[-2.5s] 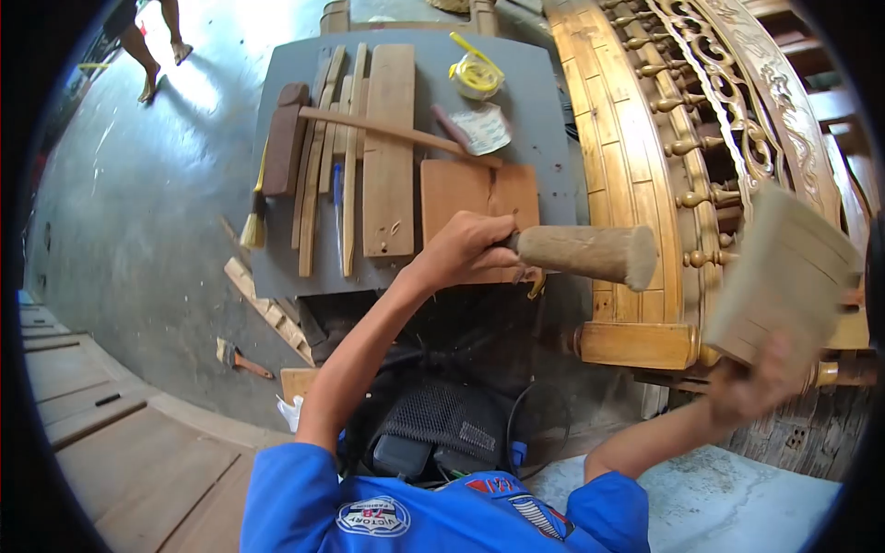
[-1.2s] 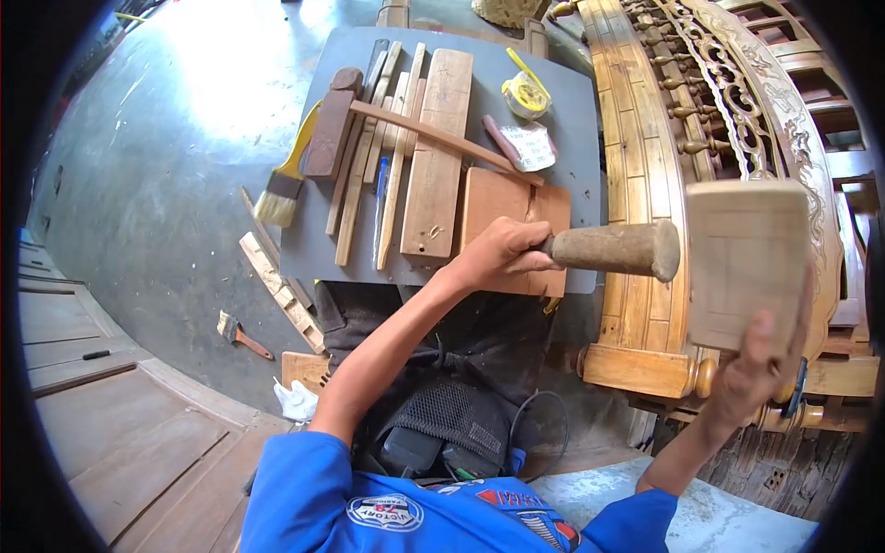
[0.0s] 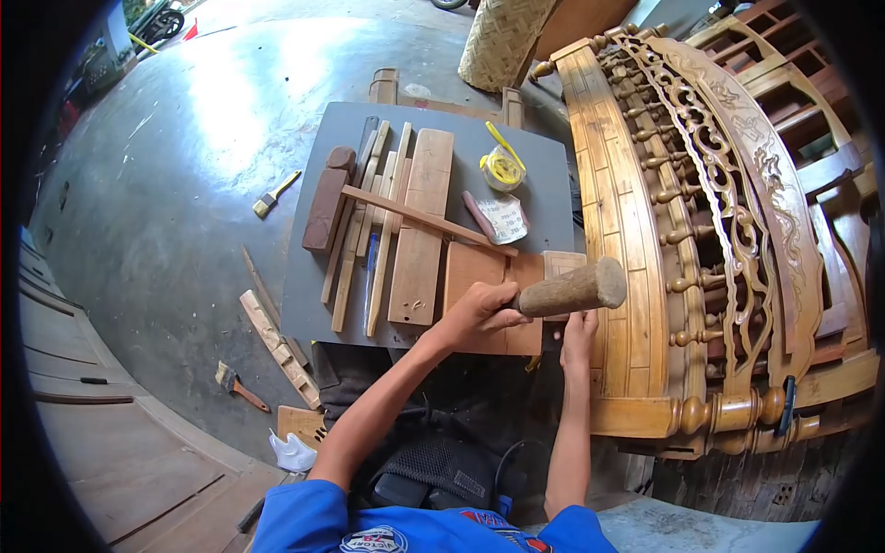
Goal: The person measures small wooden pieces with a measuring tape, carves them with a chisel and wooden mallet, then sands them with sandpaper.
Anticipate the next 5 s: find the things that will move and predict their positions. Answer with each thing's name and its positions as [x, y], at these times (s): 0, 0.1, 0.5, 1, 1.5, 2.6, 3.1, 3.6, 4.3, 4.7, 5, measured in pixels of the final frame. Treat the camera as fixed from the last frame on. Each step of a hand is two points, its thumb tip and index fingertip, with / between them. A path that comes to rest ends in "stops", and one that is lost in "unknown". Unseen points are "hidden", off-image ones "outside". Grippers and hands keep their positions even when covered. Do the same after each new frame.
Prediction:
chisel with wooden handle: [539, 297] [538, 297] [540, 301] [547, 306] [582, 341] [550, 318] [560, 328] [544, 329] [552, 324] [555, 324] [534, 322]
left hand: [527, 317]/[512, 310] [530, 318]/[515, 310] [523, 326]/[512, 307] [468, 317]/[468, 308] [466, 321]/[468, 309] [472, 315]/[465, 312] [478, 309]/[467, 307] [473, 312]/[462, 309] [475, 310]/[467, 304] [473, 308]/[467, 304] [465, 317]/[460, 309]
right hand: [570, 298]/[578, 280] [569, 300]/[584, 281] [562, 287]/[601, 243] [571, 275]/[614, 254] [638, 356]/[666, 347] [567, 296]/[609, 293] [567, 305]/[609, 300] [543, 314]/[583, 308] [547, 313]/[596, 308] [555, 313]/[598, 309] [526, 313]/[572, 307]

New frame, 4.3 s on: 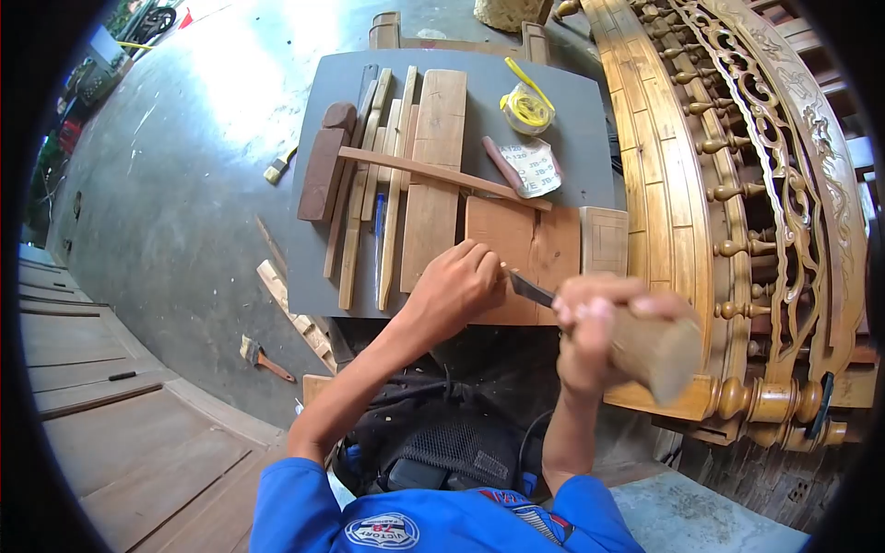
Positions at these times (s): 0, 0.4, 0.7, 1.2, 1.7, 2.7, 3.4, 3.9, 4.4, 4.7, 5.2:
chisel with wooden handle: [588, 315] [592, 316] [565, 305] [575, 293] [649, 318] [605, 313] [581, 294] [587, 313] [571, 319] [557, 285] [506, 217]
tiny wooden piece: [503, 265] [508, 270] [506, 270] [503, 270] [499, 270] [501, 271] [492, 263] [485, 257] [381, 250] hidden hidden
left hand: [498, 276]/[488, 271] [496, 274]/[489, 269] [488, 283]/[481, 275] [487, 281]/[482, 272] [493, 274]/[484, 265] [494, 282]/[494, 269] [488, 285]/[491, 272] [484, 272]/[484, 254] [380, 249]/[388, 239] [228, 248]/[230, 244] [275, 181]/[264, 177]
right hand: [581, 300]/[647, 296] [592, 300]/[649, 298] [555, 293]/[614, 288] [559, 262]/[600, 253] [705, 310]/[721, 305] [590, 288]/[634, 288] [556, 264]/[596, 264] [568, 284]/[612, 286] [593, 302]/[635, 299] [592, 272]/[634, 265] [575, 175]/[575, 137]

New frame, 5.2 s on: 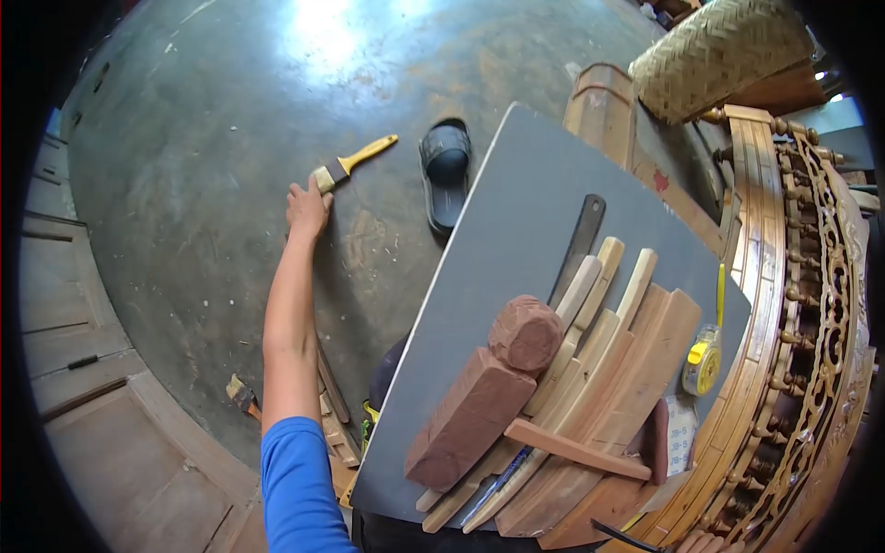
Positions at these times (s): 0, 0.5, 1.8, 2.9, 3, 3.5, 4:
chisel with wooden handle: [643, 545] outside outside outside outside outside outside
yellow-handled paintbrush: [348, 163] [278, 343] [604, 430] stops
left hand: [323, 192]/[310, 177] [276, 357]/[289, 366] outside [572, 546]/[580, 540] [571, 547]/[579, 542] outside/[584, 546] [580, 547]/[592, 537]

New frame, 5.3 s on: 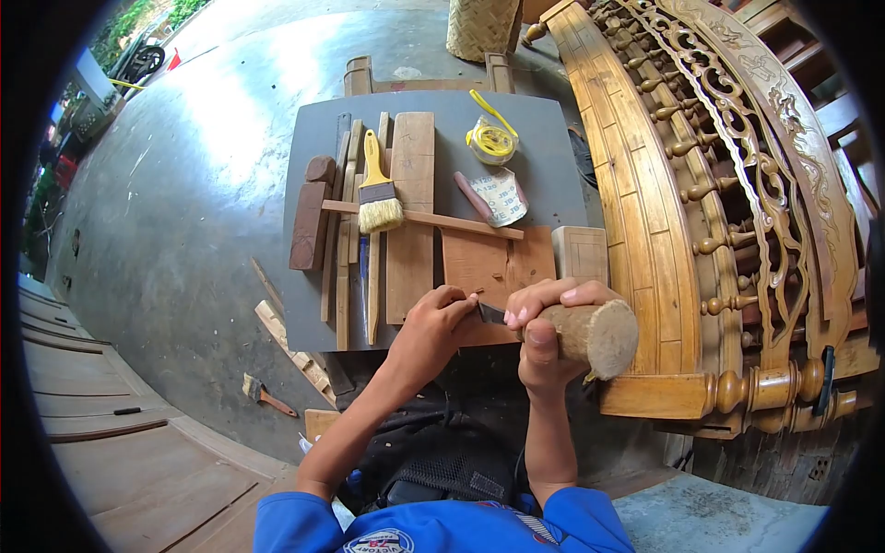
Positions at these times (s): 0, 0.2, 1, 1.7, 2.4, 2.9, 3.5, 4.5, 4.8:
chisel with wooden handle: [539, 326] [537, 323] [551, 315] [586, 320] [578, 314] [564, 318] [556, 312] [541, 332] [576, 334]
left hand: [473, 321]/[477, 299] [472, 319]/[476, 300] [411, 339]/[424, 311] [481, 305]/[482, 285] [476, 304]/[475, 290] [478, 309]/[479, 292] [469, 313]/[473, 301] [268, 353]/[265, 349] [305, 392]/[298, 393]
right hand: [515, 330]/[568, 290] [514, 323]/[566, 287] [546, 299]/[579, 281] [602, 307]/[625, 292] [553, 305]/[599, 282] [537, 302]/[584, 290] [542, 287]/[576, 277] [565, 315]/[590, 300] [591, 339]/[606, 314]

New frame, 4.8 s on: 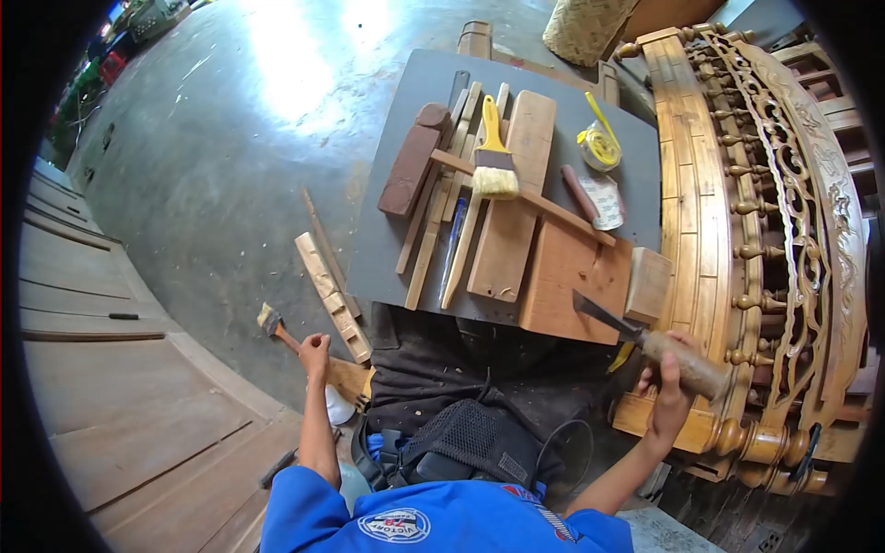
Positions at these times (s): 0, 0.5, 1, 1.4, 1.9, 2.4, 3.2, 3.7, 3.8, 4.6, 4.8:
chisel with wooden handle: [650, 346] [506, 420] [312, 243] [410, 71] [550, 80] [544, 83] stops
yellow-handled paintbrush: [492, 153] [492, 153] [492, 153] [498, 135] [632, 339] [620, 316] [538, 297] [491, 360] [477, 371] [603, 357] [604, 354]
left hand: [326, 338]/[318, 336] [488, 443]/[498, 374] [314, 236]/[320, 223] [427, 78]/[423, 66] [548, 90]/[556, 74] [530, 202]/[554, 168] [448, 319]/[448, 304] [427, 305]/[429, 294] [428, 306]/[432, 292] [455, 320]/[459, 302] [503, 325]/[518, 298]
right hand: [665, 353]/[675, 335] [478, 442]/[483, 386] [522, 165]/[531, 149] [486, 159]/[502, 153] [610, 336]/[621, 318] [597, 305]/[604, 284] [518, 320]/[498, 309] [486, 360]/[477, 345] [467, 382]/[454, 369] [587, 363]/[582, 354] [594, 358]/[592, 342]

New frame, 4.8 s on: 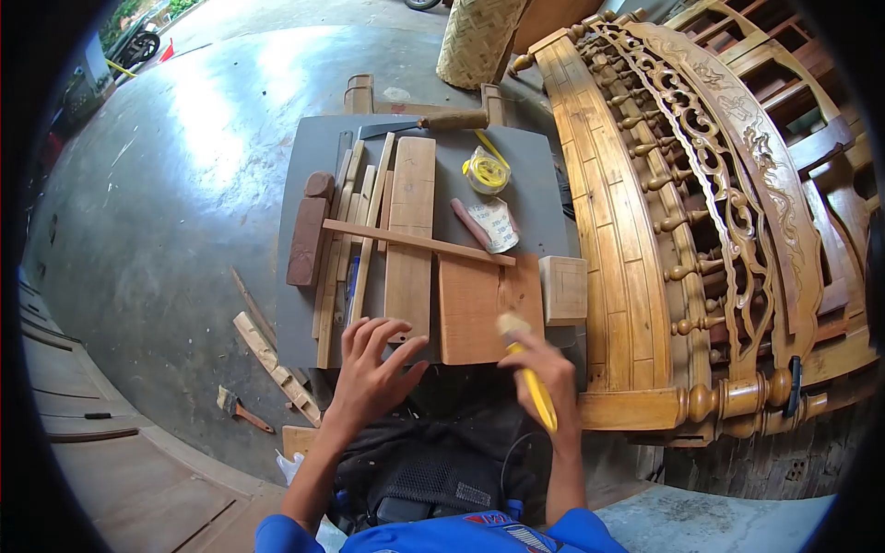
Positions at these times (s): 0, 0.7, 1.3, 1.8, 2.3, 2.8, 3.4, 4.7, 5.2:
yellow-handled paintbrush: [527, 369] [553, 365] [528, 377] [553, 384] [564, 385] [413, 214] [408, 323] [377, 422] [503, 337]
long reddish wooden stick: [420, 242] [420, 249] [441, 282] [557, 297] [522, 210] stops
left hand: [418, 366]/[422, 339] [434, 257]/[442, 245] [454, 262]/[441, 250] [570, 264]/[564, 245] [544, 249]/[552, 226] [395, 364]/[379, 351] [400, 363]/[372, 327] [256, 359]/[253, 352] [331, 332]/[310, 319]
right hand: [517, 375]/[509, 362] [539, 367]/[534, 362] [509, 381]/[513, 366] [557, 374]/[547, 372] [561, 389]/[574, 364] [407, 221]/[403, 212] [401, 346]/[392, 338] [365, 429]/[359, 422] [505, 332]/[512, 322]

